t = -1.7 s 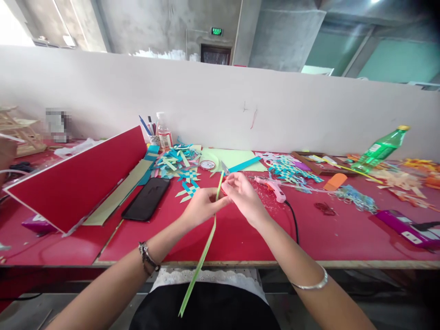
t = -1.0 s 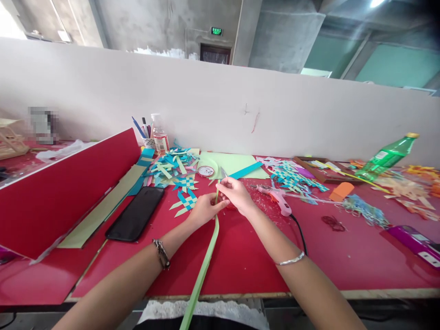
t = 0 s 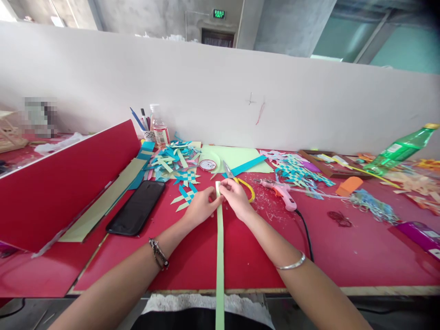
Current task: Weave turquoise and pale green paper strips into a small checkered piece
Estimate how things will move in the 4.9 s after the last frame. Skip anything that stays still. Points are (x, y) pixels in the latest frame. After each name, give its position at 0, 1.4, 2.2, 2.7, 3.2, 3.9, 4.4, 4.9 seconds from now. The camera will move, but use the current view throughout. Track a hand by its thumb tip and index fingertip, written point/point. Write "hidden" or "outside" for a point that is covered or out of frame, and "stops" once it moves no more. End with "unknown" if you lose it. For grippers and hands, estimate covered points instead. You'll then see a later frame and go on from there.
pale green paper strip: (220, 252) (209, 255) (202, 252) (204, 244) (211, 240) (206, 232) (208, 228) (205, 223)
left hand: (223, 196)/(220, 202) (216, 188)/(212, 201) stops
right hand: (218, 187)/(221, 189) (216, 189)/(219, 197) (216, 189)/(218, 198) (217, 186)/(219, 196) (218, 187)/(222, 195) (220, 184)/(222, 194) (218, 186)/(220, 195) (216, 188)/(219, 197)

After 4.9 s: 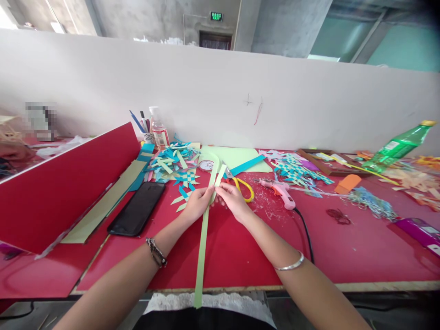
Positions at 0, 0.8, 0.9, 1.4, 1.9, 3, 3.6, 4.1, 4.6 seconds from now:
pale green paper strip: (205, 223) (210, 217) (211, 213) (216, 210) (217, 204) (216, 200) (216, 198) (213, 196) (211, 196)

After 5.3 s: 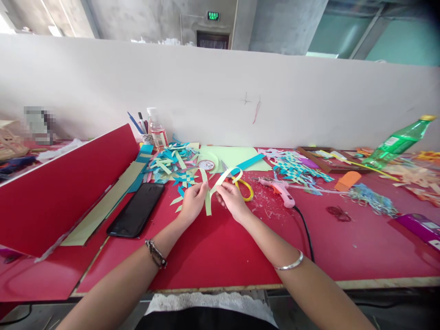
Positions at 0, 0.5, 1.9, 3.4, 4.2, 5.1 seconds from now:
pale green paper strip: (208, 193) (212, 186) (210, 184) (214, 194) (212, 188) (197, 179)
left hand: (209, 183)/(207, 197) (213, 186)/(215, 202) (211, 184)/(212, 201) (224, 212)/(222, 218) (200, 217)/(197, 228) (186, 220)/(196, 210)
right hand: (216, 186)/(220, 195) (213, 189)/(216, 197) (213, 187)/(216, 196) (207, 192)/(209, 196) (209, 166)/(209, 167) (235, 167)/(235, 164)

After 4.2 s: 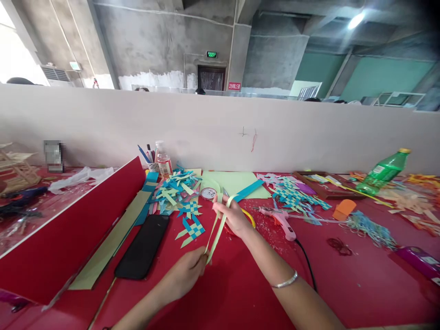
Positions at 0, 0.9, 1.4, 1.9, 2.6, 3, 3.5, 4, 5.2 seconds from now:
pale green paper strip: (219, 229) (204, 215) (205, 215) (191, 235) stops
wide turquoise paper strip: (247, 191) (247, 191) (247, 191) (242, 193) (244, 189) (252, 168) (210, 260) (228, 280) (223, 295)
left hand: (207, 255)/(205, 268) (192, 256)/(201, 244) (193, 255)/(201, 245) (195, 255)/(201, 248) (194, 254)/(201, 248) (194, 253)/(200, 239) (211, 217)/(212, 224) (225, 231)/(223, 241) (223, 217)/(221, 226)
right hand: (216, 204)/(215, 204) (238, 196)/(237, 192) (248, 198)/(238, 192) (247, 191)/(245, 193) (244, 192)/(243, 187) (260, 170)/(256, 170) (228, 250)/(216, 247) (226, 201)/(230, 208) (223, 218)/(226, 228)

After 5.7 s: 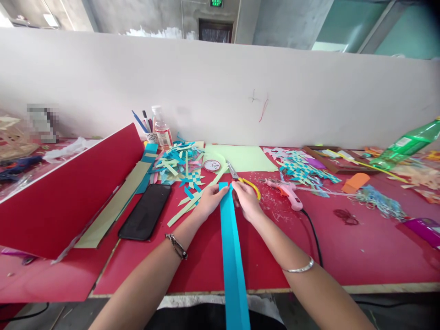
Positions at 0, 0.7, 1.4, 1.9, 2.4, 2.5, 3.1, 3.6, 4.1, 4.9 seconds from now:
wide turquoise paper strip: (232, 252) (223, 248) (233, 246) (225, 240) (233, 235) (229, 235) (230, 232) (230, 227) (228, 222) (224, 214)

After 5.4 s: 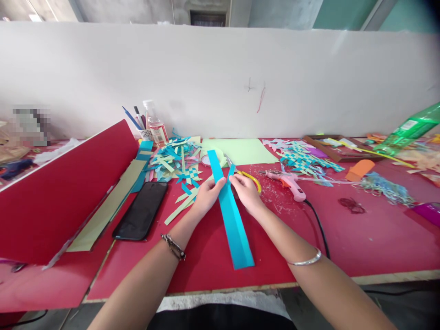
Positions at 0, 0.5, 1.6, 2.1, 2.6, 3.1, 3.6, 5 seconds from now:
wide turquoise paper strip: (229, 204) (225, 202) (220, 197) (222, 197) (227, 195) (222, 190) (223, 187) (223, 184)

